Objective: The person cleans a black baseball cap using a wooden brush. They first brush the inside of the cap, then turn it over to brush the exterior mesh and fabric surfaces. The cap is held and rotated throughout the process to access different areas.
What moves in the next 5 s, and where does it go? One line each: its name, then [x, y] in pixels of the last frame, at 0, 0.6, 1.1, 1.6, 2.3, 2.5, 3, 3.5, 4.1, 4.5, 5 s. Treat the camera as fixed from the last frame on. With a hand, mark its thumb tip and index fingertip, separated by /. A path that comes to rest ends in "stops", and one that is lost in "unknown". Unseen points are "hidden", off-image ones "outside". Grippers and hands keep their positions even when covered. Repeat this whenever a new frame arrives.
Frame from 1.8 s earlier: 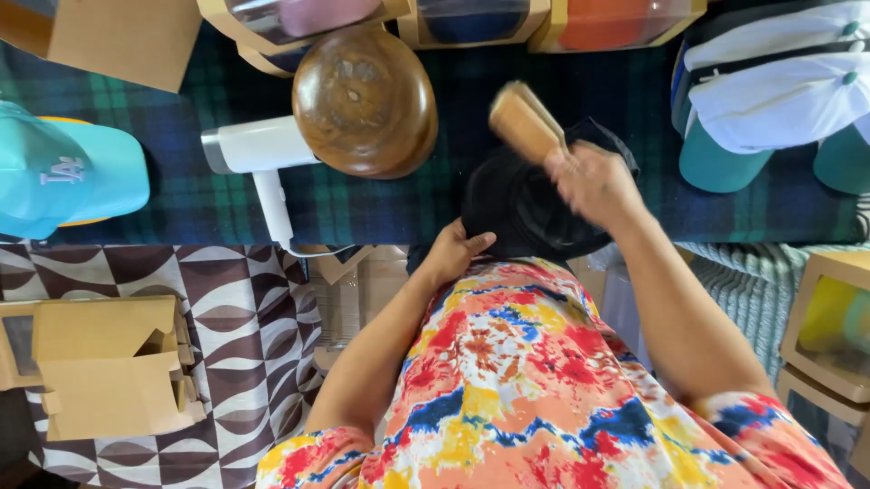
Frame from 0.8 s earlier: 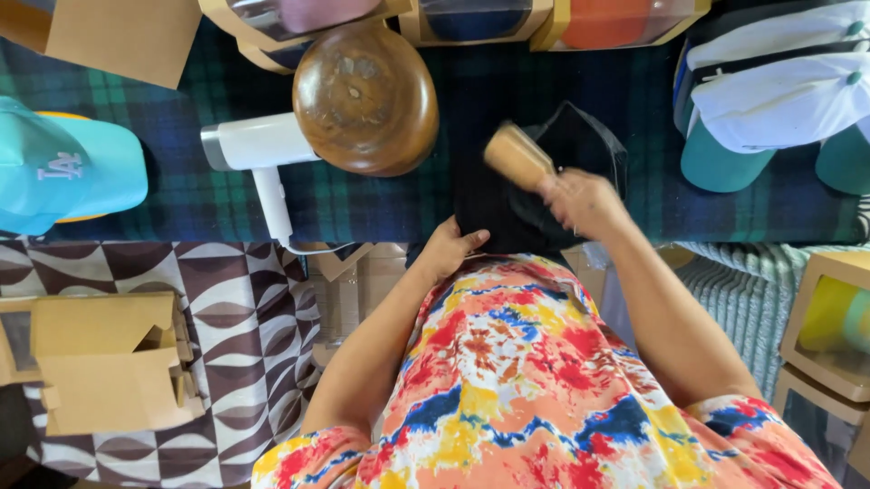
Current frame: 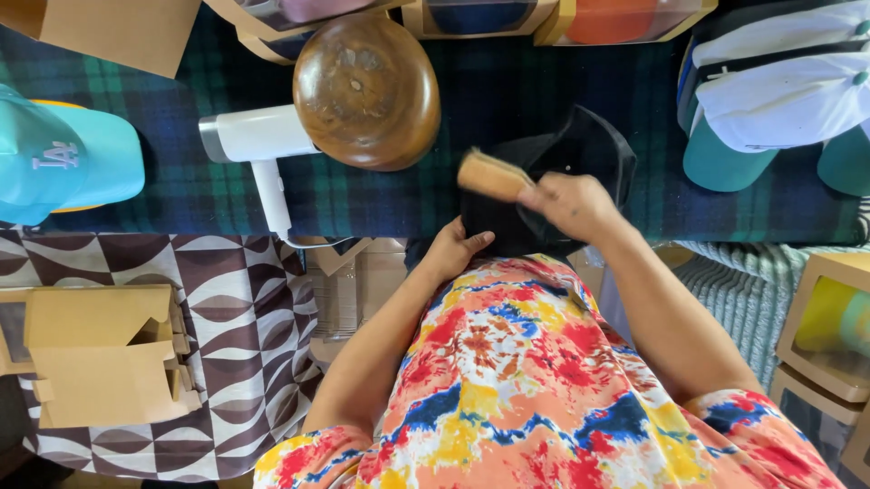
black baseball cap: [548, 181] [543, 185] [552, 180] [550, 186] [553, 178] [535, 183] [548, 164] [516, 148] [521, 140] [516, 143] [517, 153]
wooden brush: [499, 179] [550, 123] [490, 198] [492, 194] [489, 216] [576, 96] [534, 148] [563, 198] [619, 166] [612, 184] [529, 228]
left hand: [495, 231]/[491, 223] [494, 229]/[488, 221] [488, 234]/[470, 237] [489, 237]/[481, 235] [489, 233]/[487, 229] [491, 235]/[485, 226] [500, 147]/[485, 146] [499, 209]/[493, 202] [493, 201]/[484, 187] [488, 205]/[478, 195] [487, 210]/[481, 194]
right hand: [523, 192]/[543, 201] [566, 157]/[567, 180] [516, 220]/[531, 222] [515, 201]/[537, 218] [513, 225]/[536, 231] [580, 128]/[572, 158] [556, 173]/[577, 194] [578, 227]/[583, 232] [621, 196]/[624, 223] [618, 213]/[624, 234] [550, 245]/[572, 254]

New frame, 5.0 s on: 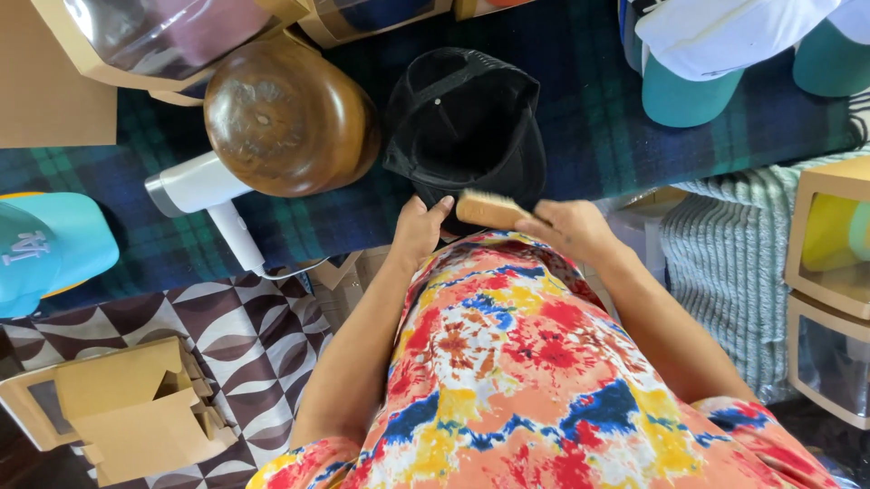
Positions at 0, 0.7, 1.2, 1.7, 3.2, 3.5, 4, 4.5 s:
black baseball cap: [466, 139] [463, 129] [468, 140] [474, 141] [490, 152] [475, 150] [483, 139] [483, 150]
wooden brush: [496, 212] [517, 198] [513, 178] [492, 155] [499, 145] [526, 125] [459, 167] [465, 167]
right hand: [520, 226]/[546, 229] [537, 219]/[565, 224] [541, 199]/[551, 206] [518, 199]/[513, 163] [520, 171]/[511, 147] [552, 166]/[547, 136] [491, 195]/[480, 178] [488, 197]/[491, 187]

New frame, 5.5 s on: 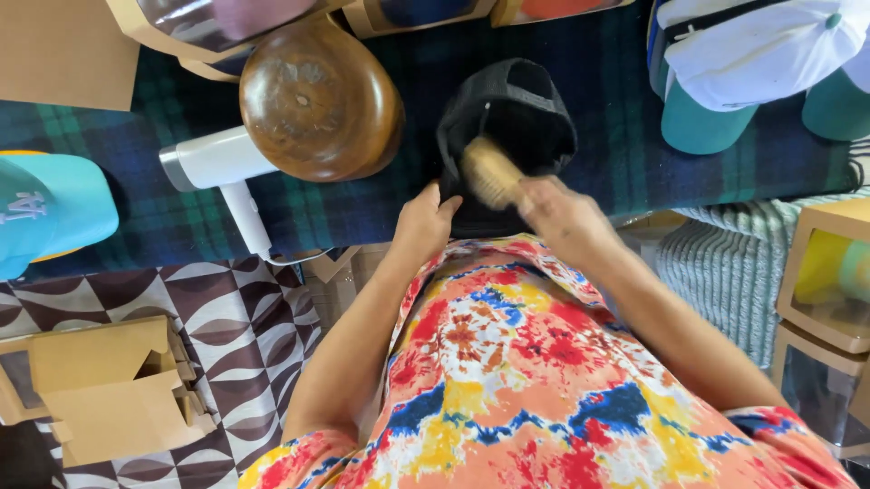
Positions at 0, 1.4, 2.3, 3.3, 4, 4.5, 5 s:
black baseball cap: [504, 144] [502, 154] [503, 145] [507, 145] [501, 149] [482, 154] [475, 153]
wooden brush: [496, 174] [549, 122] [501, 203] [537, 152] [535, 141] [480, 209] [519, 141]
left hand: [458, 196]/[447, 190] [449, 195]/[435, 188] [457, 184]/[446, 178] [460, 184]/[444, 169] [456, 190]/[443, 181] [447, 183]/[436, 165] [425, 179]/[404, 164]
right hand: [518, 203]/[522, 193] [557, 159]/[574, 152] [524, 231]/[528, 220] [547, 189]/[562, 189] [542, 171]/[557, 173] [504, 228]/[524, 224] [537, 169]/[556, 176]

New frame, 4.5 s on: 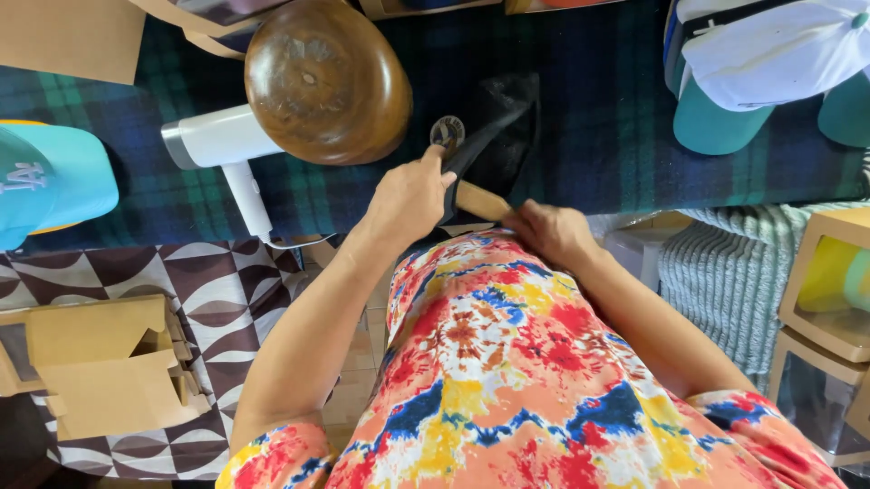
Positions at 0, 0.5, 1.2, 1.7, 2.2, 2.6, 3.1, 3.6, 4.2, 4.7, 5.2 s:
black baseball cap: [491, 147] [483, 146] [487, 147] [535, 99] [530, 105] [528, 119] [544, 122] [542, 131] [542, 130] [543, 111] [549, 124]
wooden brush: [485, 204] [528, 137] [532, 135] [552, 173] [491, 169] [487, 204] [554, 157] [497, 207] [491, 204] [518, 135] [490, 200]
left hand: [453, 175]/[443, 157] [432, 170]/[410, 154] [436, 161]/[414, 137] [504, 97]/[484, 60] [506, 82]/[492, 76] [511, 80]/[500, 68] [531, 97]/[520, 97] [527, 104]/[509, 103] [525, 100]/[512, 94] [523, 86]/[506, 81] [526, 91]/[507, 98]
right hand: [508, 224]/[529, 221] [544, 166]/[563, 174] [548, 168]/[565, 173] [567, 200]/[583, 214] [511, 197]/[528, 192] [507, 225]/[528, 215] [562, 193]/[579, 199] [523, 231]/[535, 211] [511, 224]/[533, 217] [523, 162]/[547, 167] [517, 235]/[517, 220]

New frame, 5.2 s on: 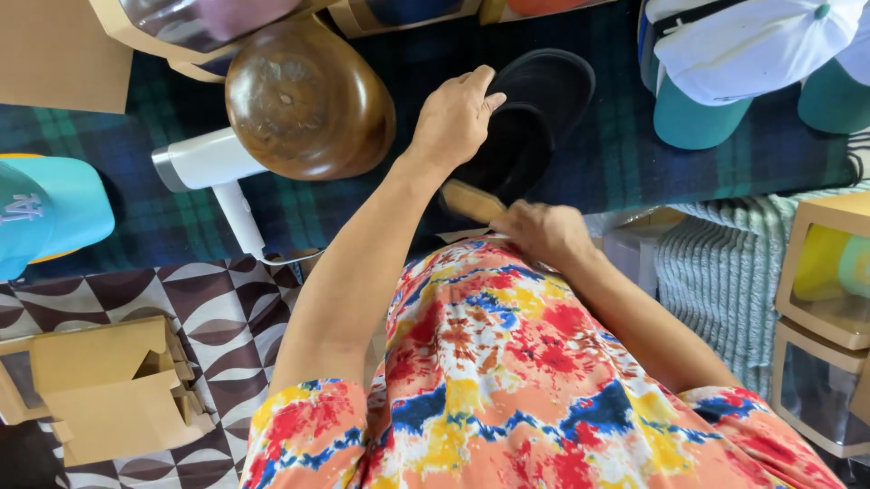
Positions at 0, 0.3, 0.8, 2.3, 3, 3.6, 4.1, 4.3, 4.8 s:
black baseball cap: [525, 126] [523, 132] [522, 124] [518, 131] [530, 122] [532, 119] [525, 93] [503, 74] [484, 138]
wooden brush: [477, 204] [499, 210] [531, 143] [493, 190] [504, 199] [498, 162] [497, 199] [576, 137] [518, 144]
left hand: [500, 96]/[481, 103] [501, 109]/[492, 104] [492, 117]/[479, 119] [484, 131]/[478, 130] [508, 101]/[490, 106] [507, 104]/[497, 97] [484, 86]/[472, 87] [450, 120]/[435, 104] [439, 196]/[428, 183]
right hand: [506, 237]/[505, 223] [521, 229]/[546, 228] [539, 170]/[558, 180] [516, 215]/[527, 207] [527, 226]/[545, 222] [504, 194]/[518, 189] [527, 222]/[543, 223] [593, 176]/[586, 190] [539, 182]/[545, 171]

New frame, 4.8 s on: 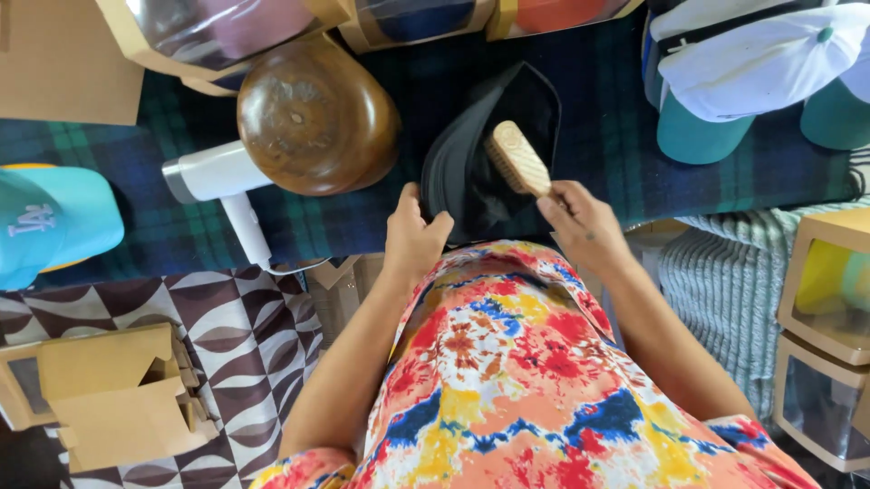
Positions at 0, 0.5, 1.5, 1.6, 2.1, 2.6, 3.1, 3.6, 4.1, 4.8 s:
black baseball cap: [489, 156] [496, 162] [504, 175] [501, 173] [499, 157] [504, 152] [494, 159] [502, 153] [507, 169] [503, 177]
wooden brush: [522, 162] [535, 145] [533, 163] [536, 161] [529, 149] [474, 174] [499, 169] [492, 175] [502, 185] [508, 158]
left hand: [445, 213]/[433, 200] [458, 199]/[444, 191] [445, 220]/[412, 194] [436, 206]/[422, 187] [459, 202]/[445, 194] [463, 200]/[448, 192] [458, 211]/[444, 202] [462, 206]/[447, 197] [474, 216]/[462, 205] [458, 209]/[439, 190]
right hand: [543, 200]/[548, 189] [553, 181]/[563, 186] [548, 192]/[560, 185] [556, 185]/[562, 170] [549, 177]/[554, 158] [499, 205]/[496, 186] [528, 209]/[523, 199] [520, 206]/[513, 187] [519, 204]/[519, 194] [540, 182]/[543, 175]

